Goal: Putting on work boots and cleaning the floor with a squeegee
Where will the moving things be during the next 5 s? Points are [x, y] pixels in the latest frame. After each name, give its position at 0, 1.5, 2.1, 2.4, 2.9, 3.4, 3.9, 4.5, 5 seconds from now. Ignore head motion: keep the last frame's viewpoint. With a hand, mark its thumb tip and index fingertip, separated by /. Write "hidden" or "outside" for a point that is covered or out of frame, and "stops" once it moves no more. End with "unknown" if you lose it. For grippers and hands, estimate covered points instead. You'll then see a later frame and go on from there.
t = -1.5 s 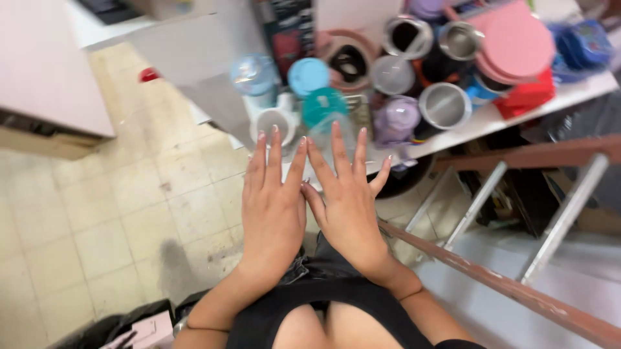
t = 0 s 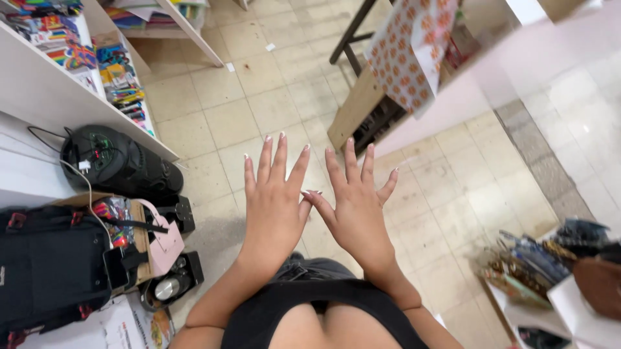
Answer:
left hand: [310, 196]/[309, 149] outside outside outside outside [258, 2]/[269, 12] [264, 125]/[266, 154] outside outside
right hand: [307, 193]/[327, 151] outside outside outside outside [259, 17]/[254, 41] [264, 126]/[253, 163] outside outside

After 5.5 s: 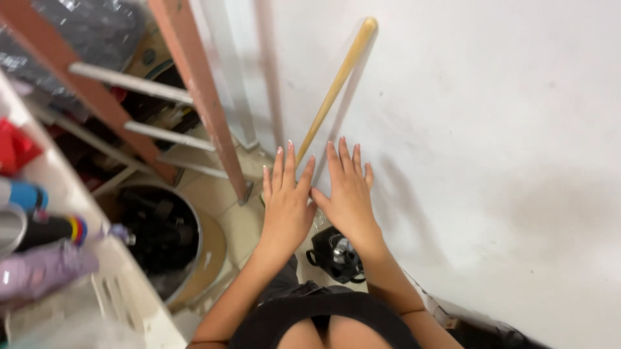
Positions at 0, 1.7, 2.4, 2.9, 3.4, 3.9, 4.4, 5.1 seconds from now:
wooden-handled broom with a small white head: [325, 107] [266, 306] outside outside outside outside outside hidden
left hand: [314, 203]/[313, 161] [232, 319]/[255, 316] outside outside outside outside unknown
right hand: [313, 194]/[331, 146] outside outside outside unknown

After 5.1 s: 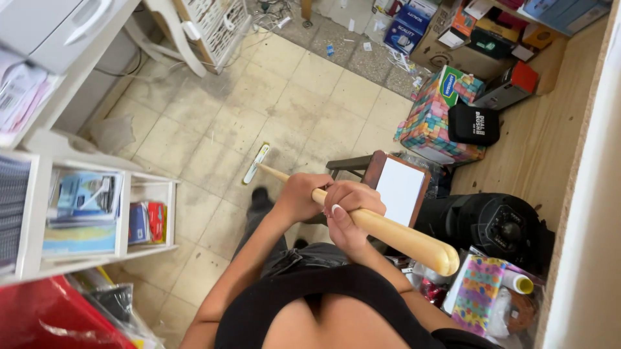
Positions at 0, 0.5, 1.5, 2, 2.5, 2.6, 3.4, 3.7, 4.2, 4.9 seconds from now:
wooden-handled broom with a small white head: [301, 187] [287, 44] outside outside outside outside outside outside outside outside
left hand: [330, 199]/[326, 194] [310, 94]/[313, 85] outside outside outside outside outside outside outside outside
right hand: [332, 205]/[338, 219] [305, 10]/[304, 39] outside outside outside outside outside outside outside outside

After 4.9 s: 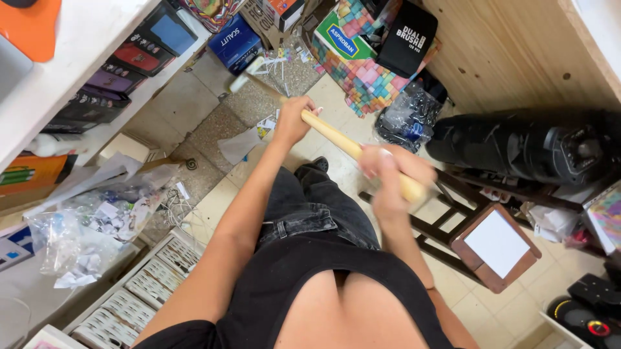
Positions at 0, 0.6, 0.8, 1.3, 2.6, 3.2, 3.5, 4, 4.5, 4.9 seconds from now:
wooden-handled broom with a small white head: [299, 111] [318, 111] [312, 77] [323, 61] [356, 63] outside outside outside outside [363, 51]
left hand: [320, 112]/[315, 111] [339, 112]/[327, 123] [336, 88]/[326, 95] [349, 84]/[332, 92] [365, 89]/[352, 95] [360, 31]/[347, 45] outside outside [362, 5]/[350, 11] [364, 92]/[355, 86]
right hand: [376, 148]/[365, 176] [418, 128]/[411, 170] [381, 92]/[372, 135] [405, 56]/[397, 104] [451, 47]/[435, 96] outside outside outside outside [468, 12]/[448, 55]

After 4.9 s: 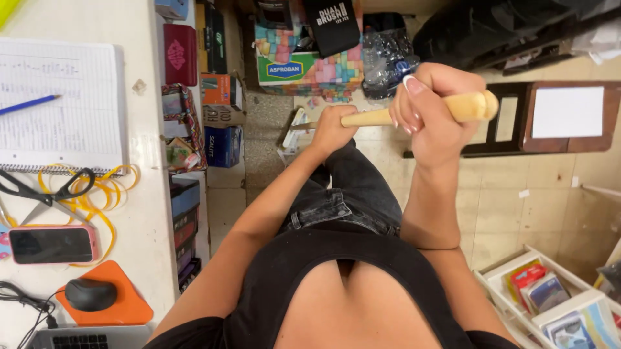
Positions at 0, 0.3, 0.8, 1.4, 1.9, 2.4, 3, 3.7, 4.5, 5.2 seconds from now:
wooden-handled broom with a small white head: [335, 122] [345, 131] [369, 181] [390, 213] [392, 233] [385, 214] [330, 209] [311, 201] [334, 189] [335, 130]
left hand: [354, 123]/[344, 127] [363, 126]/[361, 134] [375, 164]/[370, 167] [398, 195]/[395, 194] [393, 212]/[388, 212] [395, 196]/[385, 197] [339, 179]/[334, 189] [330, 168]/[325, 181] [361, 175]/[350, 183] [352, 115]/[345, 127]
right hand: [409, 80]/[422, 120] [439, 126]/[438, 158] [454, 231]/[449, 262] [469, 297]/[453, 311] [461, 330]/outside [456, 290]/[440, 314] [391, 271]/[393, 291] [380, 270]/[394, 282] [420, 220]/[428, 248] [425, 99]/[438, 131]

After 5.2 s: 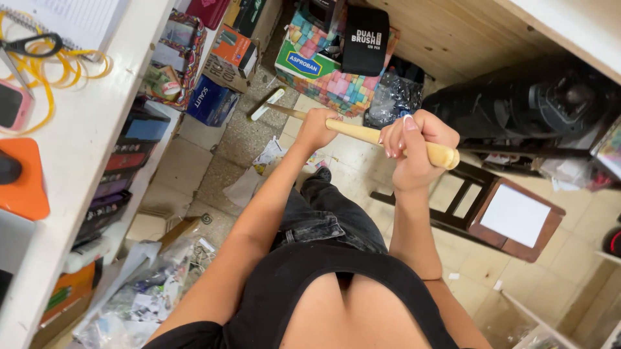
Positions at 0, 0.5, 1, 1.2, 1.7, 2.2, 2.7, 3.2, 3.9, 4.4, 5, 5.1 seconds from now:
wooden-handled broom with a small white head: [319, 121] [329, 131] [316, 101] [312, 104] [287, 58] [291, 36] [302, 79] [301, 94] [288, 136] [236, 113] [209, 98] [205, 95]
left hand: [343, 122]/[331, 130] [347, 126]/[340, 136] [340, 99]/[332, 109] [341, 109]/[335, 112] [321, 66]/[315, 82] [322, 47]/[317, 61] [330, 99]/[320, 105] [331, 109]/[324, 112] [318, 140]/[315, 143] [277, 114]/[273, 116] [260, 97]/[251, 108] [258, 93]/[248, 107]
right hand: [405, 119]/[403, 153] [436, 110]/[437, 141] [399, 108]/[401, 139] [397, 88]/[397, 123] [375, 29]/[378, 68] outside/[386, 20] [393, 24]/[402, 61] [373, 68]/[371, 108] [341, 158]/[355, 187] [229, 86]/[266, 112] [176, 43]/[220, 75] [172, 41]/[217, 72]

